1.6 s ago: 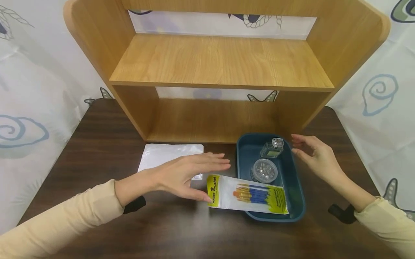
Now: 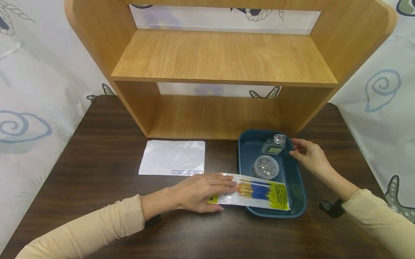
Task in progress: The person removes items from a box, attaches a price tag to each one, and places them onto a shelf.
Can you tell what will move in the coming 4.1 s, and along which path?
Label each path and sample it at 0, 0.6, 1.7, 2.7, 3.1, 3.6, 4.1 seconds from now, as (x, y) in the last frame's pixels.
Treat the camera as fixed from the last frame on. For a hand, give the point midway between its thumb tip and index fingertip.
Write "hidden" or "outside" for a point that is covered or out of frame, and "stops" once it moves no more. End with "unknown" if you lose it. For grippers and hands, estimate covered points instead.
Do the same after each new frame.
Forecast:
pack of artist brushes: (250, 191) (250, 192) (236, 190) (191, 195) stops
left hand: (224, 199) (222, 199) (198, 192) (157, 203) (156, 202) (159, 198) (139, 152)

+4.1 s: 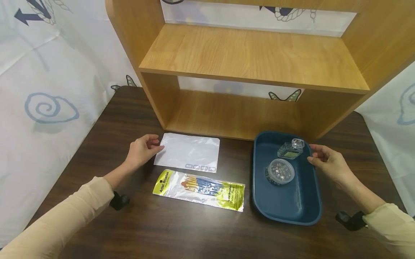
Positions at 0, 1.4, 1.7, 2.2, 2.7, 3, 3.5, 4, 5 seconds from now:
white label sheet: (188, 153) (190, 151) (190, 151) (190, 150) (192, 146) (196, 142) (199, 142) (203, 142) (206, 138)
small price tag sticker: (189, 166) (192, 166) (192, 166) (192, 165) (196, 162) (200, 157) (204, 158) (208, 159) (211, 155)
left hand: (156, 143) (160, 143) (160, 141) (161, 140) (162, 138) (164, 136) (167, 136) (169, 137) (171, 134)
right hand: (304, 152) (304, 152) (303, 152) (305, 151) (289, 138) (239, 150) (229, 148) (230, 145) (234, 144)

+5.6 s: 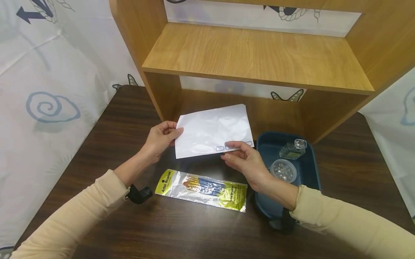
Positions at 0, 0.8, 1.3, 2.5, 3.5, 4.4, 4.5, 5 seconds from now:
white label sheet: (213, 131) (217, 138) (218, 139) stops
small price tag sticker: (220, 148) (224, 153) (224, 154) (223, 154) (225, 156) stops
left hand: (176, 129) (181, 133) (181, 135) (181, 138) stops

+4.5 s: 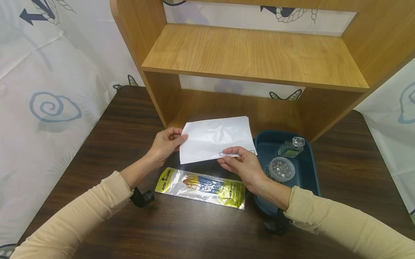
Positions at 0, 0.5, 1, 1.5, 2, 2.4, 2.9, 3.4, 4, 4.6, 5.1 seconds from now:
white label sheet: (217, 139) (217, 139) (219, 139) (213, 138) (197, 149) stops
small price tag sticker: (223, 154) (224, 155) (225, 155) (223, 154) (227, 161) (229, 162) (230, 163) (227, 171) (222, 172) (216, 179) (213, 183)
left hand: (181, 136) (182, 136) (182, 136) (179, 137) (167, 140) (165, 140) (195, 147) (218, 169) (211, 174) (206, 180) (203, 184)
right hand: (218, 155) (219, 155) (220, 156) (220, 156) (225, 161) (226, 162) (228, 165) (226, 171) (222, 175) (214, 181) (211, 186)

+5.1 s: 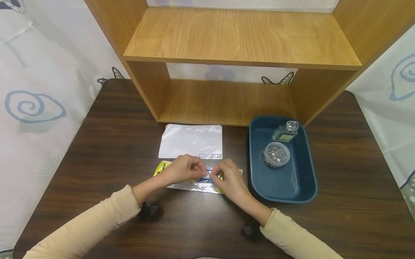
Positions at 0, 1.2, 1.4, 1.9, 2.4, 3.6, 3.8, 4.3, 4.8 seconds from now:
left hand: (199, 175) (201, 175) (201, 176) (201, 175) (201, 175) (200, 174) (197, 172) (157, 113) (130, 86)

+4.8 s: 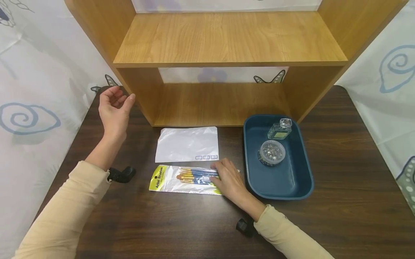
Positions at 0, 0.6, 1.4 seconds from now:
pack of artist brushes: (194, 180) (194, 182) (188, 195)
small price tag sticker: (206, 180) (206, 181) (205, 192)
right hand: (205, 173) (205, 178) (203, 189)

